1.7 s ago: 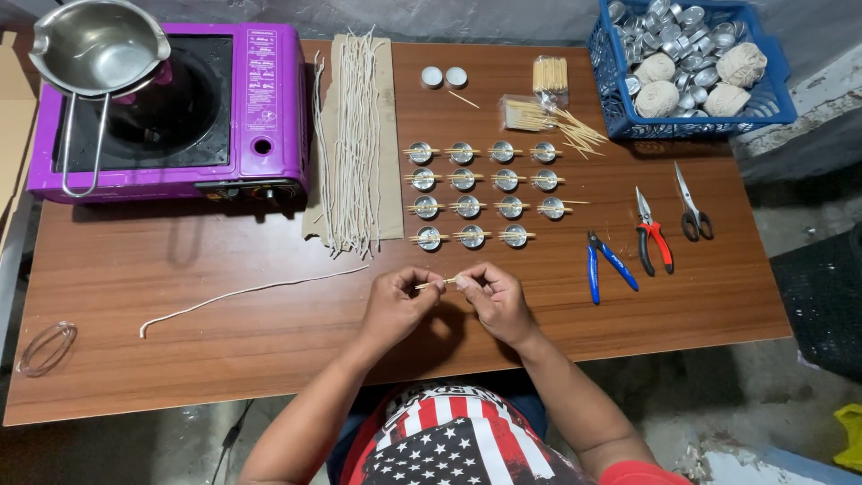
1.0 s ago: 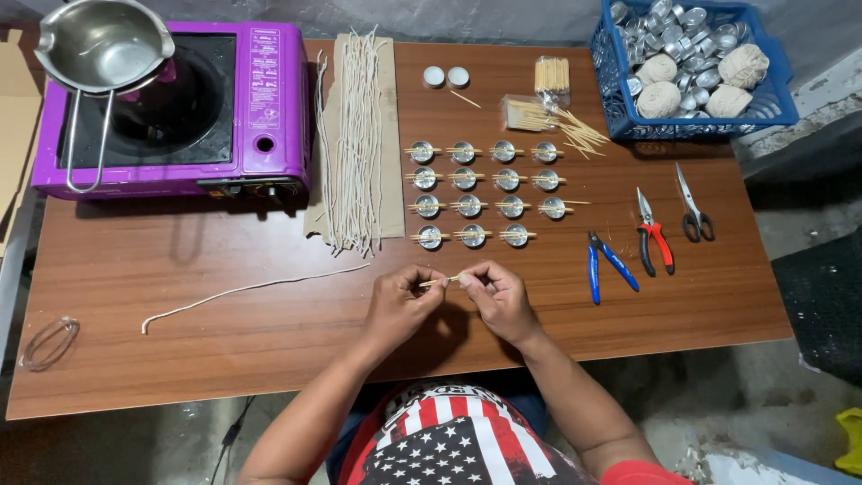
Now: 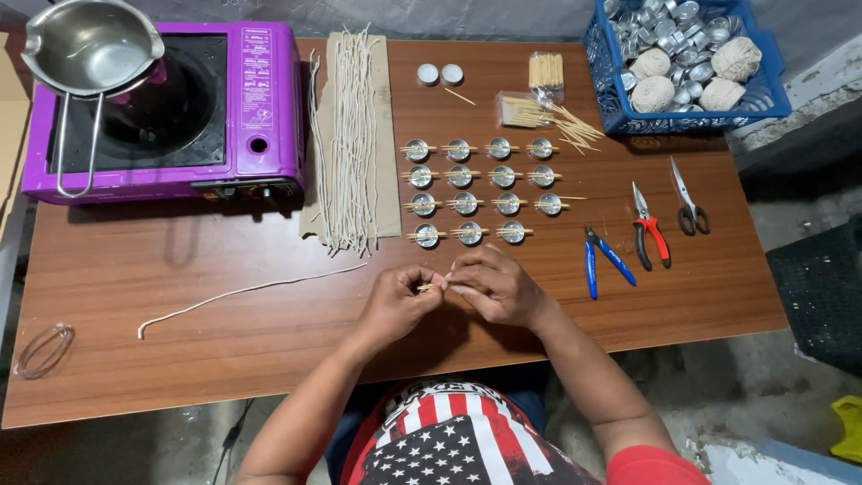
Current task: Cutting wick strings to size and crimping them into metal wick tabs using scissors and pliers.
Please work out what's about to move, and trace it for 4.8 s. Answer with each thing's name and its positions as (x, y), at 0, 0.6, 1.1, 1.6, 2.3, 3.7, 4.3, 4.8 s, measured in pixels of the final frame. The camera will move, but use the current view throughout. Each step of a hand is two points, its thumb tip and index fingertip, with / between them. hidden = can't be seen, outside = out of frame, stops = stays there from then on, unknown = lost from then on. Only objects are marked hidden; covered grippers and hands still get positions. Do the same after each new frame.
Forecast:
bound pair of wooden toothpicks: (439, 282) (443, 280) (451, 275) (452, 273) (450, 270) (448, 277) (440, 263) (443, 257)
red and black needle-nose pliers: (646, 224) (646, 224) (646, 224) (646, 224) (646, 224) (646, 224) (649, 223) (671, 216)
left hand: (443, 289)/(447, 285) (448, 281)/(445, 278) (450, 279)/(446, 275) (450, 277)/(449, 274) (449, 277)/(450, 273) (444, 282)/(447, 277) (438, 271)/(439, 266) (440, 267)/(438, 258)
right hand: (453, 287)/(449, 280) (453, 281)/(452, 276) (454, 275)/(452, 272) (455, 275)/(451, 271) (463, 268)/(461, 266) (540, 246)/(538, 235) (631, 233)/(653, 225) (665, 223)/(663, 214)

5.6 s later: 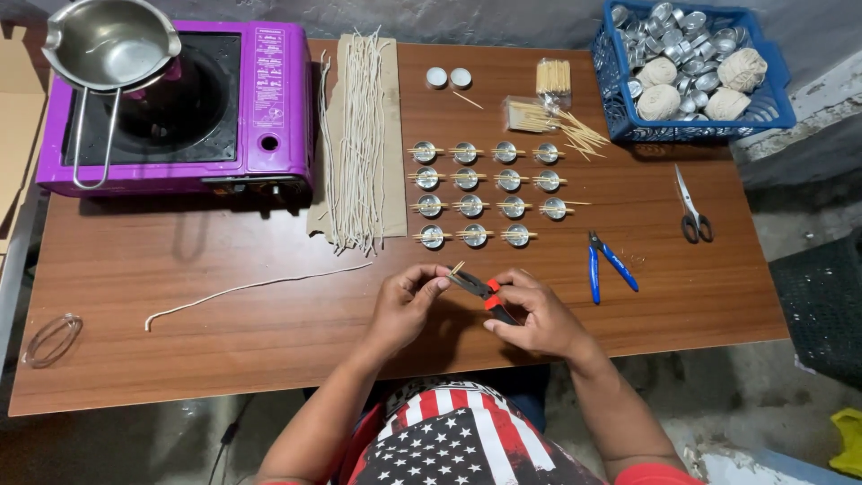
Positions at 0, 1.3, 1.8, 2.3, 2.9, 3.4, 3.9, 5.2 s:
bound pair of wooden toothpicks: (451, 273) (440, 267) (438, 265) (445, 263) (451, 259) (451, 259) (453, 260) (462, 295)
red and black needle-nose pliers: (490, 295) (480, 293) (478, 293) (484, 294) (490, 290) (489, 291) (493, 292) (506, 303)
left hand: (450, 278)/(452, 271) (438, 276)/(437, 273) (434, 275)/(433, 271) (441, 271)/(441, 267) (445, 266)/(445, 261) (445, 266)/(445, 262) (447, 265)/(448, 261) (459, 300)/(459, 298)

